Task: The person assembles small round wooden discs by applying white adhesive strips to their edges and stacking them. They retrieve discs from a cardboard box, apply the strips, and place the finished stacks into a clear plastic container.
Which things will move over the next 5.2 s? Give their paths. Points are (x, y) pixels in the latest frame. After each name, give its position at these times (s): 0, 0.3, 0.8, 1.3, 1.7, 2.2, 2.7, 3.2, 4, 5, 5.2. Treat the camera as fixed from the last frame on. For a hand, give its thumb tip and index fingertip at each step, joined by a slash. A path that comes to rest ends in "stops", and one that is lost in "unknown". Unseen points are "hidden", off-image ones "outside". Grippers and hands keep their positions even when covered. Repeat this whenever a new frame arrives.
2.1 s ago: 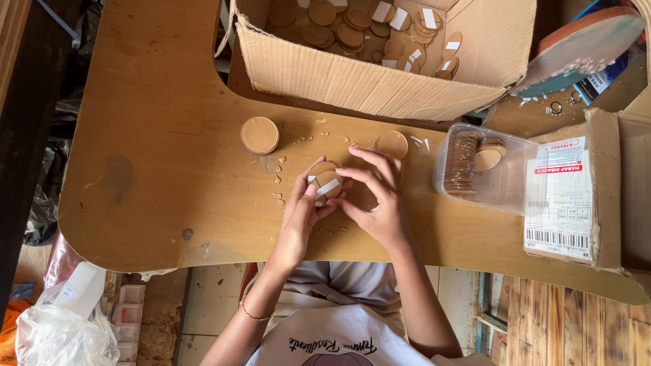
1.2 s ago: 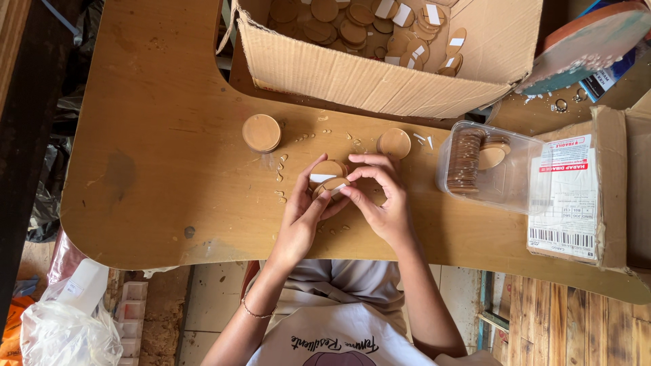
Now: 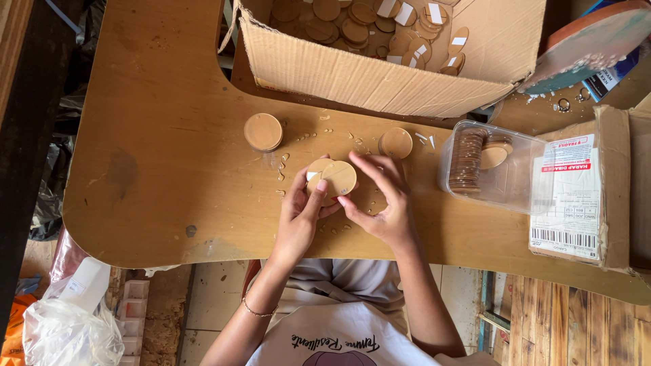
round wooden disc with white strip: (339, 178) (339, 182) (361, 168) (394, 142) stops
round wooden disc with white strip: hidden hidden (330, 189) (330, 188) (331, 189) (332, 189) (332, 189) (329, 187) (335, 181) (350, 175) (343, 176)
right hand: (341, 196)/(352, 155) (337, 201)/(348, 163) (353, 186)/(375, 156) (383, 153)/(411, 137) (390, 153)/(416, 137) (380, 157)/(396, 135) (388, 154)/(404, 143) (391, 155)/(408, 141) (337, 197)/(347, 166) (360, 179)/(363, 186) (353, 180)/(355, 190)

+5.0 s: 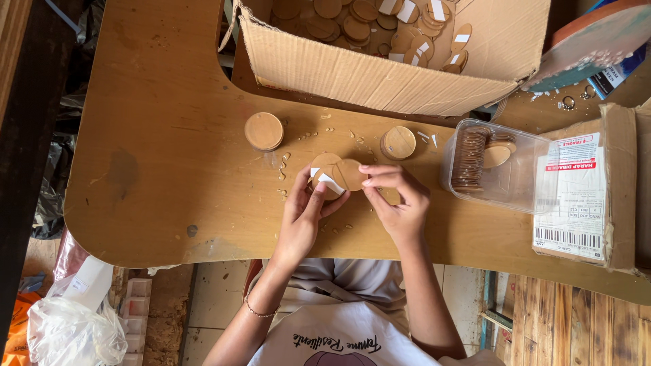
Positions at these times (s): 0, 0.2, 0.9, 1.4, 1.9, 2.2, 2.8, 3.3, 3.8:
bunch of round wooden discs: (328, 176) (324, 176) (324, 177) (326, 180) (327, 183) (325, 192) (327, 194) (327, 186) (327, 196)
round wooden disc with white strip: (351, 175) (344, 176) (342, 176) (344, 184) (343, 149) (273, 132) (261, 132) stops
right hand: (361, 179)/(364, 186) (354, 180)/(356, 190) (343, 194)/(357, 157) (339, 202)/(349, 167) (331, 168)/(350, 130) (272, 156)/(275, 117) (260, 166)/(233, 103) (271, 162)/(240, 136) (271, 154)/(250, 140)

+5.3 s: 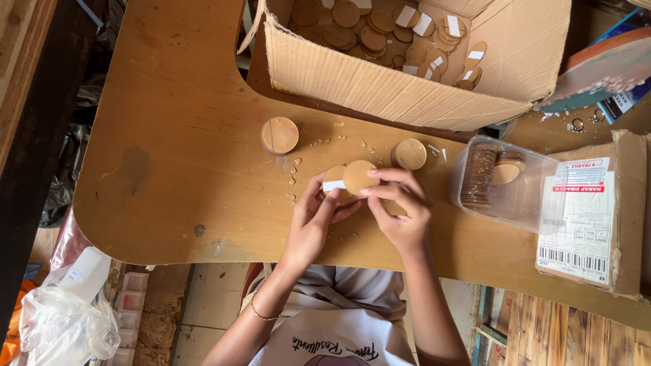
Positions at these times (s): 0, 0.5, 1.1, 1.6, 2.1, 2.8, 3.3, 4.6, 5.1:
bunch of round wooden discs: (339, 186) (336, 189) (346, 191) (345, 191) (341, 193) (340, 197) (338, 202) (340, 185) (338, 181)
round wooden disc with long white strip: (361, 177) (355, 178) (368, 174) (377, 159) (293, 128) (280, 131) stops
round wooden disc with short white strip: hidden hidden (345, 195) (343, 195) (341, 195) (339, 198) hidden (357, 190) (355, 185)
right hand: (370, 186)/(365, 193) (356, 195)/(367, 175) (384, 180)/(382, 171) (385, 167)/(386, 160) (297, 133)/(300, 109) (281, 129)/(286, 116) (264, 161)/(253, 114) (367, 192)/(374, 184) (362, 196)/(363, 206)

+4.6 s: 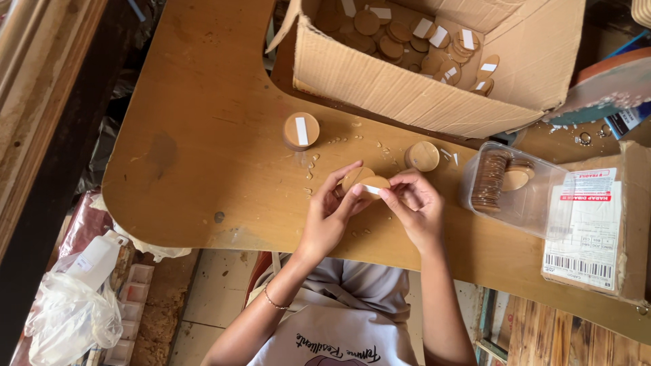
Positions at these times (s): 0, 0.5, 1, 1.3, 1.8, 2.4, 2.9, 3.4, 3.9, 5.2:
round wooden disc with short white strip: (373, 188) (373, 182) (390, 182) (439, 158) (433, 155) (432, 155) (432, 155) hidden hidden hidden
round wooden disc with thin line: (357, 181) (355, 179) (358, 181) (360, 182) (360, 182) (361, 182) (371, 190) (433, 152) (430, 155) (424, 158)
left hand: (357, 187)/(357, 160) (352, 183)/(354, 160) (350, 182)/(357, 160) (351, 183)/(361, 163) (350, 182)/(361, 162) (351, 186)/(359, 157) (359, 193)/(364, 165) (357, 192)/(370, 165) (356, 191)/(370, 165) (368, 192)/(381, 179)
right hand: (382, 191)/(389, 184) (379, 193)/(380, 202) (399, 191)/(398, 197) (445, 177)/(449, 171) (432, 170)/(428, 163) (428, 180)/(429, 165) (372, 208)/(387, 176) (421, 164)/(454, 150) (416, 166)/(455, 150) (431, 45)/(436, 16)

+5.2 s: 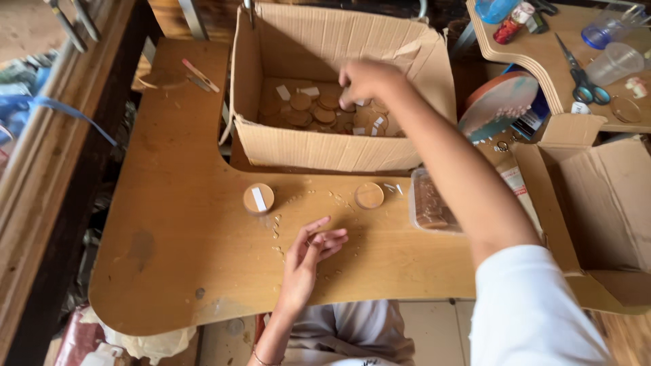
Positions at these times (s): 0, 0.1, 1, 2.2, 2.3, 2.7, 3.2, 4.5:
right hand: (341, 109)/(341, 88) (342, 125)/(345, 89) (343, 146)/(346, 135) (347, 145)/(342, 133) (347, 145)/(342, 133) (360, 137)/(357, 138) (357, 139)/(348, 135) (347, 148)/(340, 136)

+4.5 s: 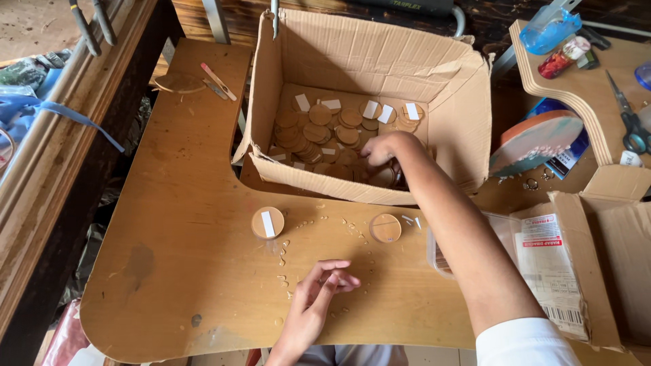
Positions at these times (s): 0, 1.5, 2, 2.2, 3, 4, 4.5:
handful of round wooden discs: (381, 173) (335, 256) (348, 266) (350, 265) (346, 268) (327, 282) (325, 283)
round wooden disc with white strip: hidden (336, 240) (345, 263) (349, 261) (351, 267) (359, 265) (351, 267)
left hand: (335, 274)/(350, 265) (335, 284)/(326, 247) (344, 284)/(341, 251) (345, 284)/(344, 251) (337, 278)/(339, 255) (323, 269)/(332, 255) (321, 269)/(331, 255)
right hand: (367, 172)/(360, 157) (335, 251)/(336, 250) (346, 259)/(348, 261) (350, 258)/(354, 263) (349, 263)/(359, 232) (369, 270)/(372, 261) (355, 281)/(355, 288)

